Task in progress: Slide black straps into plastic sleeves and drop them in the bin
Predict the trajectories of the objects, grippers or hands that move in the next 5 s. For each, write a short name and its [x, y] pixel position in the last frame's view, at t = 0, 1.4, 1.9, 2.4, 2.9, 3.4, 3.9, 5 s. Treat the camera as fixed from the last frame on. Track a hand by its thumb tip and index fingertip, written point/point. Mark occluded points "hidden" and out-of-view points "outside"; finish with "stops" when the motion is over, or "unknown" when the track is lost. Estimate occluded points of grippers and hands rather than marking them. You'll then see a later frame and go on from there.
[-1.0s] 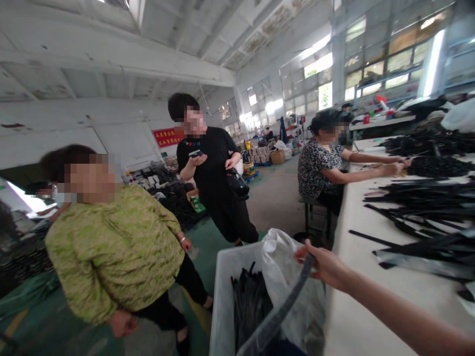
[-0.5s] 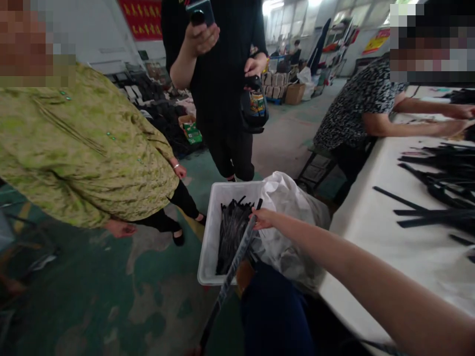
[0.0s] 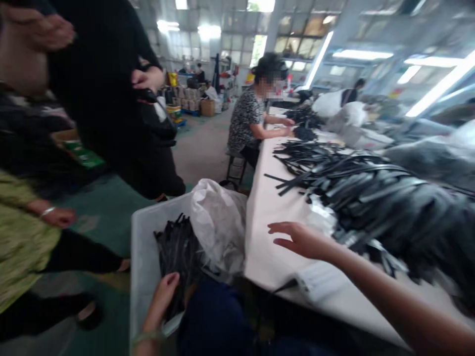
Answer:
clear plastic sleeve: hidden [281, 244] [269, 221] [436, 268] [442, 271] [428, 267] [414, 262] [398, 252]
black strap: hidden hidden hidden hidden hidden [444, 198] [473, 209] outside
right hand: [275, 239]/[270, 232] [319, 267]/[317, 265] [349, 250]/[342, 239] outside/[447, 254] [458, 264]/[441, 278] [392, 207]/[393, 219] [447, 211]/[433, 220] outside

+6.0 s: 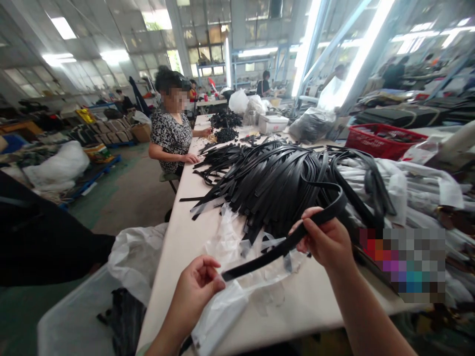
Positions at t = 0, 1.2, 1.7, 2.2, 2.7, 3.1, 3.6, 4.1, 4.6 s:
clear plastic sleeve: [225, 295] [215, 316] [212, 317] outside [162, 265] [138, 289] [139, 299] [205, 277] [149, 313]
black strap: [334, 208] [275, 245] [258, 246] [232, 259] [199, 221] [197, 235] [219, 238] [230, 255] [222, 262]
left hand: [227, 282]/[219, 269] [231, 305]/[227, 305] [221, 304]/[215, 328] [217, 295]/[209, 309] [174, 268]/[170, 286] [132, 332]/[148, 319] [156, 310]/[165, 286] [210, 268]/[205, 287] [215, 271]/[212, 268]
right hand: [304, 221]/[304, 217] [226, 283]/[228, 286] [231, 272]/[218, 265] [201, 292]/[186, 281] [175, 226]/[153, 235] [194, 224]/[172, 227] [231, 217]/[218, 219] [226, 246]/[215, 242] [223, 247]/[204, 255]

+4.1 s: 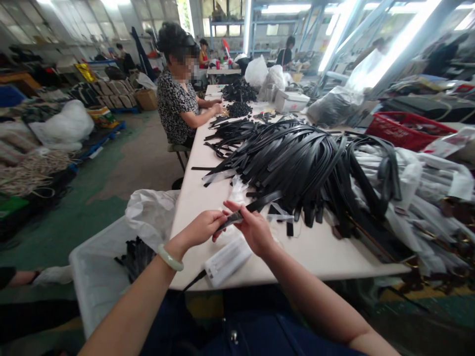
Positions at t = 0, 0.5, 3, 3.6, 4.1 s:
clear plastic sleeve: [226, 223] [179, 243] [240, 232] [228, 226] [213, 232]
black strap: [249, 209] [240, 214] [253, 219] [251, 212] [240, 215]
left hand: [230, 217]/[223, 232] [234, 220]/[229, 219] [253, 234]/[255, 229] [227, 231]/[225, 245] [230, 226]/[232, 240]
right hand: [247, 200]/[235, 198] [243, 201]/[224, 208] unknown

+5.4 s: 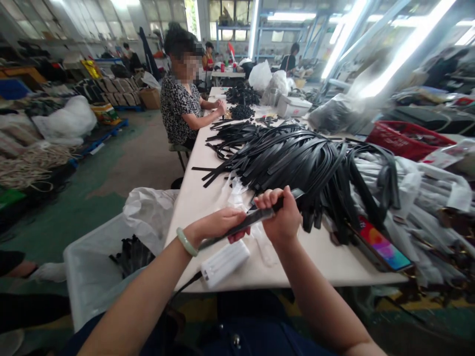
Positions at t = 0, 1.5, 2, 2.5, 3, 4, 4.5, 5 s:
clear plastic sleeve: [236, 226] [232, 223] [227, 226] [206, 247] [175, 259] [48, 295] [86, 351] hidden
black strap: [251, 220] [241, 218] [241, 219] [223, 276] [187, 257] [63, 288] [90, 339] hidden
left hand: [249, 214]/[246, 231] [245, 215]/[235, 232] [222, 232]/[225, 246] [194, 246]/[197, 248] [154, 261]/[155, 263] [24, 344]/[50, 334] unknown
right hand: [288, 185]/[275, 204] [263, 201]/[249, 191] [287, 186]/[266, 194] [197, 246]/[206, 252] [182, 261]/[191, 266] [20, 297]/[43, 301] [87, 264]/[93, 264] [202, 231]/[202, 228]

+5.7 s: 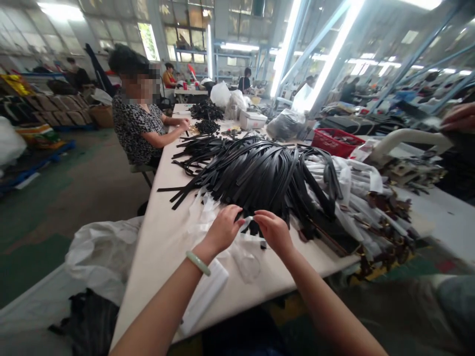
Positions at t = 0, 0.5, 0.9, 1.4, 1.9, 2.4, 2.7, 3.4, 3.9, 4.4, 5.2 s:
clear plastic sleeve: [243, 229] [246, 235] [240, 236] [243, 238] [245, 240] [252, 240] [248, 242] [245, 243] [206, 279] [206, 285] [214, 282]
left hand: [244, 220]/[246, 211] [253, 219]/[250, 226] [242, 224]/[238, 229] [244, 225]/[239, 232] [248, 223]/[248, 229] [252, 223]/[249, 231] [255, 221]/[250, 229] [255, 226]/[246, 236] [194, 259]/[186, 267] [210, 258]/[207, 270] [220, 265]/[216, 274]
right hand: [257, 220]/[252, 220] [252, 216]/[249, 214] [242, 224]/[242, 213] [249, 223]/[249, 215] [249, 230]/[244, 222] [264, 218]/[260, 217] [246, 233]/[245, 238] [240, 245]/[239, 238] [223, 266]/[217, 249] [209, 267]/[209, 270] [252, 223]/[257, 229]

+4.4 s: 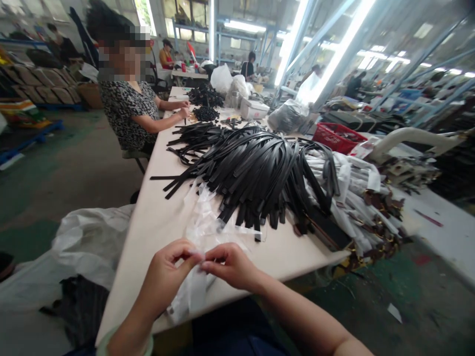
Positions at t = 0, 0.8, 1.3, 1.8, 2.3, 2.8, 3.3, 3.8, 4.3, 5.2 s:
clear plastic sleeve: [197, 280] [206, 277] [203, 282] [202, 289] [206, 286] [199, 290] [158, 329] [169, 303] [178, 282] [186, 274]
black strap: hidden [268, 190] [246, 204] [238, 210] [245, 221] [241, 225] [215, 242] [202, 263] [219, 249] [233, 246]
left hand: [203, 253]/[199, 265] [213, 259]/[208, 268] [212, 268]/[205, 275] [218, 273]/[218, 282] [221, 259]/[220, 279] [217, 258]/[215, 275] [199, 274]/[204, 285] unknown
right hand: [201, 262]/[201, 264] [249, 218]/[253, 224] [215, 261]/[222, 264] [222, 234]/[209, 242] [219, 255]/[204, 245] [225, 236]/[203, 237] [201, 250]/[184, 252] [185, 257]/[162, 253] [209, 242]/[176, 246] [192, 249]/[173, 251]

